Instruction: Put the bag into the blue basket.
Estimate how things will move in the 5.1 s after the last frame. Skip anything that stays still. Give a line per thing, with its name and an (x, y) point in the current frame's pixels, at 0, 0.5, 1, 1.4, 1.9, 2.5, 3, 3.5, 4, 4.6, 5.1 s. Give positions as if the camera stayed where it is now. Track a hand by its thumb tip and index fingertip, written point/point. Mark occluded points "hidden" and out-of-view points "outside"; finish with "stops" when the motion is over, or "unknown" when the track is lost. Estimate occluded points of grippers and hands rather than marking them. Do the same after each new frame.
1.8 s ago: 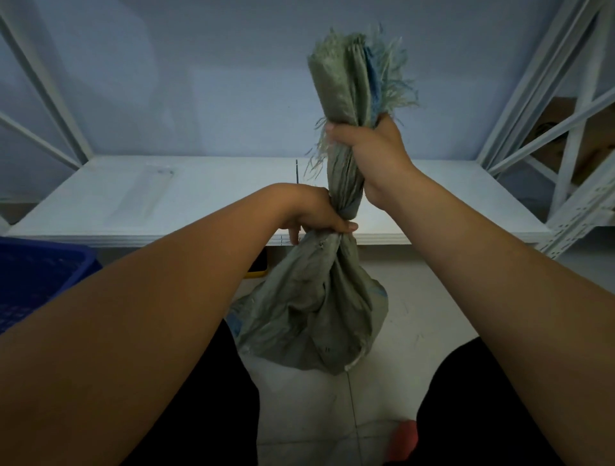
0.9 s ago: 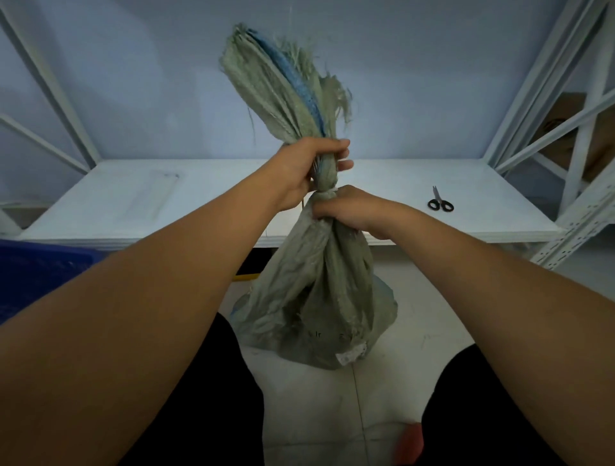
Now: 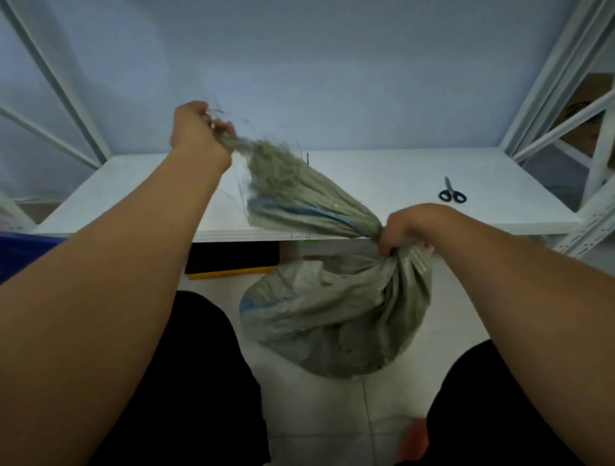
green woven sack: (351, 283) (341, 273) (359, 259) (375, 254) (369, 238) (350, 222) (326, 214) (311, 214) (311, 214) (299, 206) (273, 166)
left hand: (216, 120)/(208, 119) (292, 193)/(281, 206) (352, 224)/(349, 228) (335, 193)/(335, 195) (345, 150)/(359, 147) (320, 116)/(334, 118) (298, 104)/(318, 100) (293, 142)/(309, 117) (313, 138)/(309, 102) (297, 221)/(295, 175) (231, 168)/(235, 165)
right hand: (385, 253)/(394, 247) (363, 211)/(368, 214) (364, 180)/(364, 182) (365, 169)/(365, 190) (374, 133)/(359, 161) (352, 109)/(325, 131) (331, 102)/(311, 120) (331, 102)/(300, 127) (363, 99)/(318, 105) (342, 87)/(311, 97) (316, 49)/(276, 51)

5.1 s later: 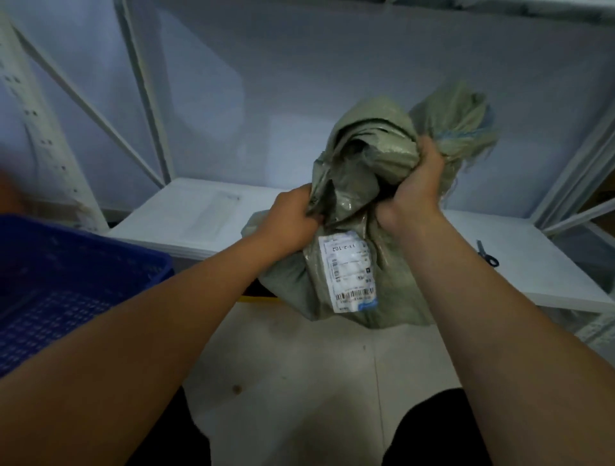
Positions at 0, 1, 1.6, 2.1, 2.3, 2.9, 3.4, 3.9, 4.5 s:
green woven sack: (356, 216) (248, 226) (57, 238) outside outside outside outside (2, 302) outside
left hand: (317, 212)/(322, 210) (152, 182)/(158, 178) outside outside outside outside outside (24, 381)/(22, 357) (2, 258)/outside
right hand: (410, 137)/(379, 134) (294, 132)/(265, 129) (57, 115)/(39, 117) outside outside outside outside outside outside/(0, 216)

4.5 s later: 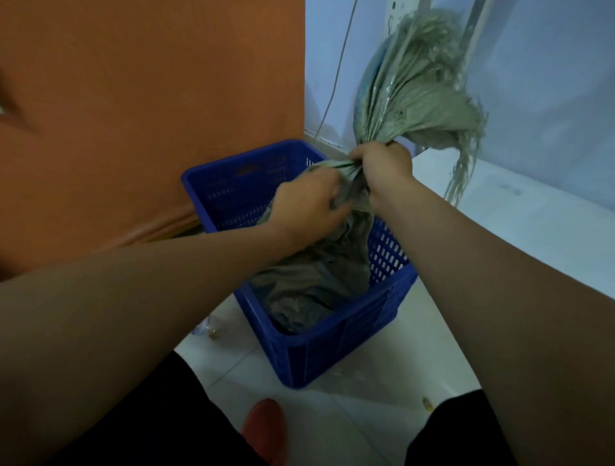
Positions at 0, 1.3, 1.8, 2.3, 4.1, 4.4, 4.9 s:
green woven sack: (327, 245) (301, 254) (297, 260) (301, 262) (279, 241) (289, 253) (300, 277)
left hand: (352, 196)/(332, 188) (287, 217)/(291, 217) (282, 264)/(260, 240) (275, 247)/(265, 231) (239, 172)/(246, 168) (259, 211)/(245, 203) (283, 276)/(277, 239)
right hand: (353, 159)/(356, 152) (347, 144)/(365, 153) (416, 145)/(414, 141) (405, 144)/(399, 139) (301, 172)/(297, 159) (325, 204)/(329, 187) (315, 297)/(329, 275)

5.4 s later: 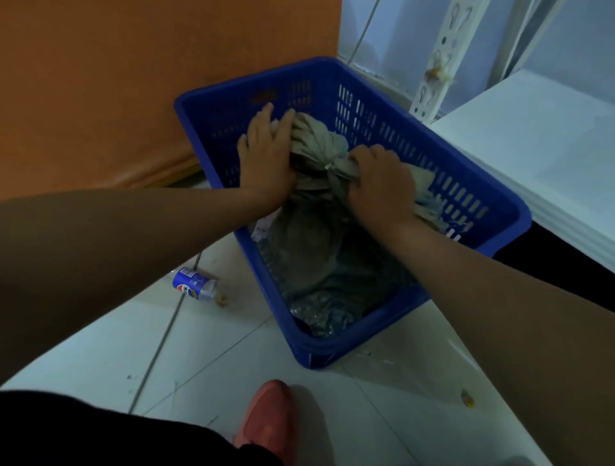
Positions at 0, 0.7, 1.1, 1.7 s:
green woven sack: (322, 221) (319, 234) (313, 240) (316, 240)
left hand: (291, 156)/(288, 112) (288, 246)/(286, 192) (295, 218)/(290, 147) (275, 242)/(288, 162)
right hand: (356, 175)/(355, 158) (332, 261)/(334, 228) (314, 222)/(312, 192) (326, 195)/(326, 190)

